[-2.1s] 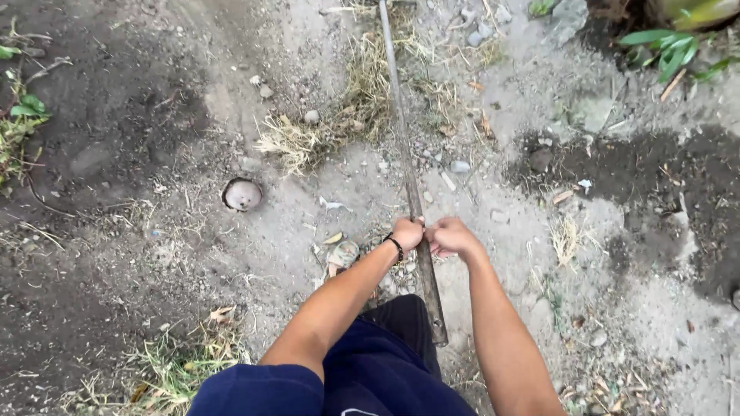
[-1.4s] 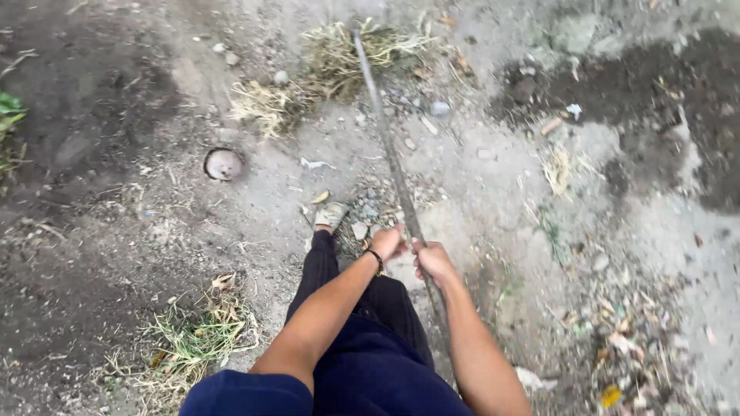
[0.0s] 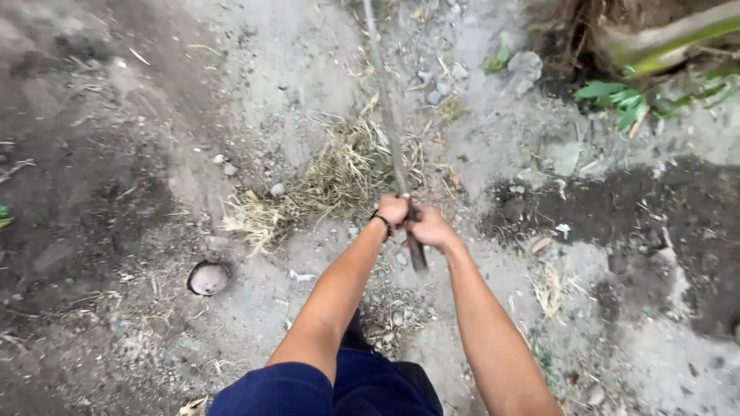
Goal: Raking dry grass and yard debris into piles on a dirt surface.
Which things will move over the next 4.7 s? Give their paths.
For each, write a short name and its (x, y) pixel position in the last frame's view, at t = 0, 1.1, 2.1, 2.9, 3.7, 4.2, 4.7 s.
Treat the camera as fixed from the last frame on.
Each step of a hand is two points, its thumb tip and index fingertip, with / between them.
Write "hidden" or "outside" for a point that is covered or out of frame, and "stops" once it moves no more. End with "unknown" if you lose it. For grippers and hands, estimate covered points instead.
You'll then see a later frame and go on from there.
long-handled metal rake: (388, 121) (452, 267) (502, 254) (517, 376) outside (475, 305) (487, 304)
large pile of dry grass: (335, 173) (386, 208) (351, 179) (351, 179) (351, 179) (351, 179) (369, 218)
left hand: (412, 195)/(409, 199) (458, 289)/(449, 300) (505, 309)/(504, 318) outside outside (490, 325)/(496, 336) (540, 363)/(530, 363)
right hand: (401, 225)/(396, 216) (469, 312)/(464, 330) (523, 368)/(510, 373) (521, 397)/(513, 406) outside (508, 385)/(504, 377) (498, 335)/(497, 338)

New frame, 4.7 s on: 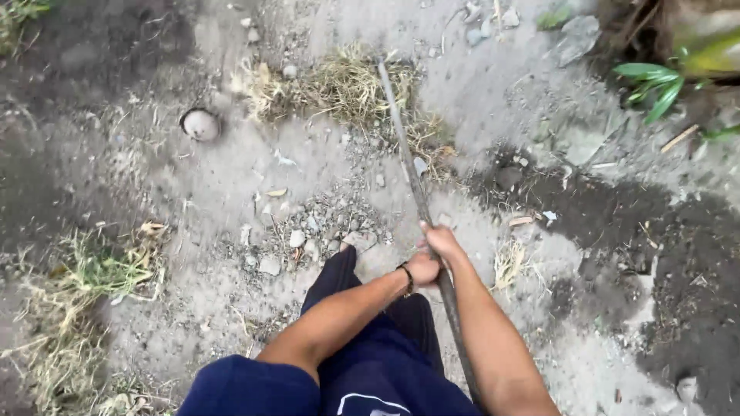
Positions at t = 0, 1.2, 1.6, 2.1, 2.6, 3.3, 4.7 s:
long-handled metal rake: (421, 202) (405, 236) (309, 216) (324, 237) (363, 296) (379, 340) (392, 300)
large pile of dry grass: (347, 92) (336, 131) (336, 131) (317, 137) (341, 173) (346, 211) (297, 236)
left hand: (446, 266)/(439, 270) (442, 269)/(438, 278) (340, 232)/(342, 238) (365, 289)/(366, 291) (385, 347)/(382, 345) (410, 366)/(412, 376) (400, 318)/(408, 331)
right hand: (417, 227)/(420, 239) (437, 316)/(430, 313) (332, 284)/(329, 261) (353, 258)/(359, 248) (396, 339)/(398, 352) outside (415, 354)/(412, 372)

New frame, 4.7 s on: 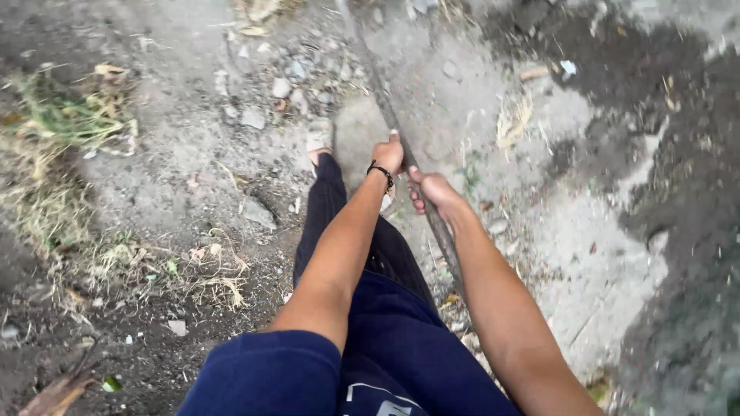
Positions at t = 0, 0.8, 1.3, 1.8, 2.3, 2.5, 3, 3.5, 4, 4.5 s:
long-handled metal rake: (387, 110) (426, 125) (401, 95) (399, 157) (394, 254) (398, 241) (310, 121) (308, 161) (350, 211) (346, 227)
large pile of dry grass: (268, 9) (372, 22) outside (336, 20) (324, 109) (314, 110) (299, 53) (296, 50) (324, 103) (343, 108)
left hand: (396, 131)/(404, 151) (435, 162)/(454, 196) (406, 114)/(398, 126) (404, 185)/(404, 191) (403, 297)/(401, 305) (409, 297)/(412, 306) (341, 149)/(355, 158) (332, 176)/(333, 174) (381, 245)/(383, 244) (383, 283)/(400, 309)
right hand: (411, 166)/(407, 185) (446, 220)/(437, 241) (394, 138)/(383, 150) (400, 220)/(387, 229) (398, 347)/(385, 360) (404, 367)/(396, 385) (336, 199)/(328, 210) (326, 206)/(321, 221) (383, 277)/(380, 296) (389, 323)/(387, 344)

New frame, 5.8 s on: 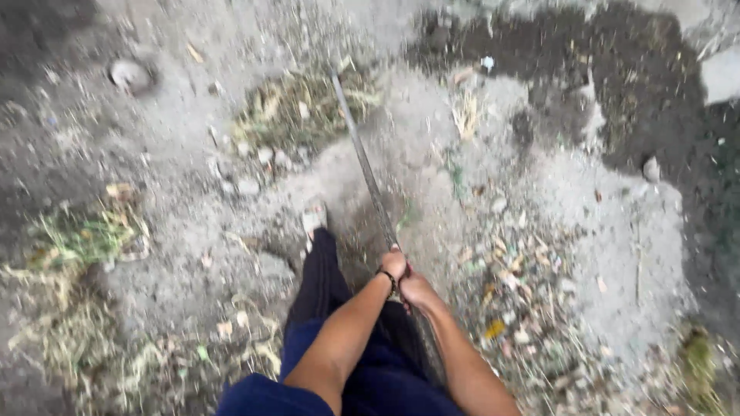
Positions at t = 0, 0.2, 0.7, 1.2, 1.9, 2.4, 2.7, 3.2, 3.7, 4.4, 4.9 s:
long-handled metal rake: (378, 208) (393, 244) (411, 281) (354, 84) outside outside outside outside outside outside outside
large pile of dry grass: (303, 106) (313, 127) (321, 159) (292, 128) (292, 128) hidden hidden hidden hidden hidden hidden
left hand: (402, 245)/(404, 260) (413, 292)/(417, 307) (442, 348)/(458, 372) (391, 144)/(400, 156) outside outside outside outside outside outside outside
right hand: (403, 274)/(396, 287) (420, 331)/(417, 353) (455, 408)/outside (394, 178)/(388, 197) outside outside outside outside outside outside outside

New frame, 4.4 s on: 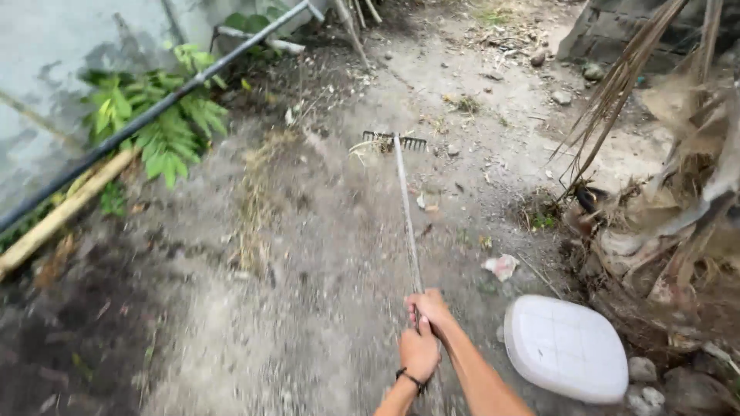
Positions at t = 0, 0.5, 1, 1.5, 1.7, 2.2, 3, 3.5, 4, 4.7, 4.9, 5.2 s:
long-handled metal rake: (413, 254) (408, 134) (419, 54) outside outside outside outside outside outside outside outside outside
left hand: (424, 321)/(436, 349) (411, 173)/(416, 194) (418, 74)/(423, 87) (429, 17)/(434, 25) (427, 4)/(431, 13) outside outside outside outside outside outside outside
right hand: (406, 304)/(413, 311) (407, 172)/(403, 176) (412, 80)/(412, 83) (425, 23)/(428, 20) (425, 20)/(425, 21) outside outside outside outside outside outside outside

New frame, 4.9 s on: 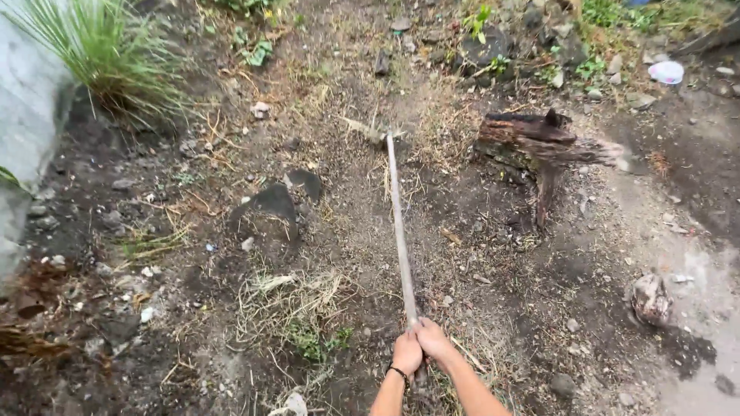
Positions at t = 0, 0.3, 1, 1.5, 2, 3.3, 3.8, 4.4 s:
long-handled metal rake: (402, 252) (402, 265) (396, 359) outside (337, 382) outside outside outside
small tangle of dry grass: (291, 305) (291, 305) (291, 305) (291, 305) (291, 305) (305, 310) (308, 347) (318, 335)
left hand: (416, 329)/(431, 350) (425, 371)/(441, 391) outside outside outside outside outside outside
right hand: (409, 329)/(405, 336) (407, 328)/(406, 338) outside outside outside outside outside outside

